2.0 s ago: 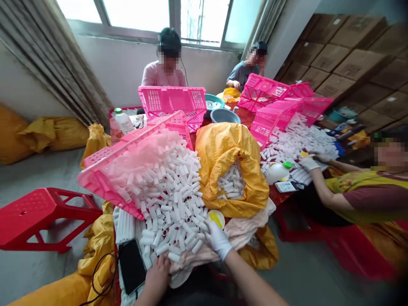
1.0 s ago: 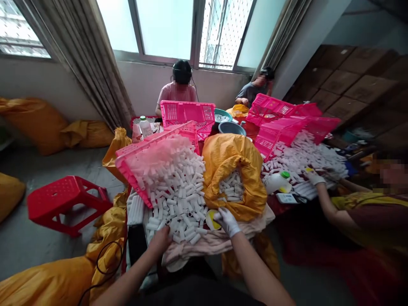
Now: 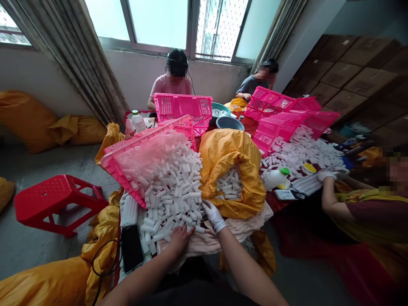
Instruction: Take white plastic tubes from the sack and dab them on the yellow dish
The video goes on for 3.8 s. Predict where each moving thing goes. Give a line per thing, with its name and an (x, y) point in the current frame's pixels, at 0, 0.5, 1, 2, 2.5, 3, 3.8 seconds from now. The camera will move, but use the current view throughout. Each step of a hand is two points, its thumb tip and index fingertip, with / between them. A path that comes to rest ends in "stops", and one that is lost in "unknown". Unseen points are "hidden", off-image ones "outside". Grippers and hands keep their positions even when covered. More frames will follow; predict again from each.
left hand: (186, 236)/(194, 228) (176, 226)/(180, 212) (173, 245)/(181, 237) (171, 261)/(176, 249) (147, 265)/(153, 255) (157, 237)/(163, 224) (160, 266)/(168, 254)

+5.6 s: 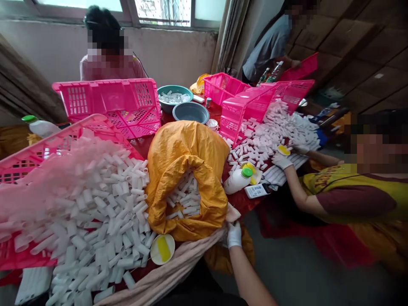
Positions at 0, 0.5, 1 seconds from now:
right hand: (228, 217)/(227, 214) (230, 210)/(232, 208) (208, 223)/(213, 213)

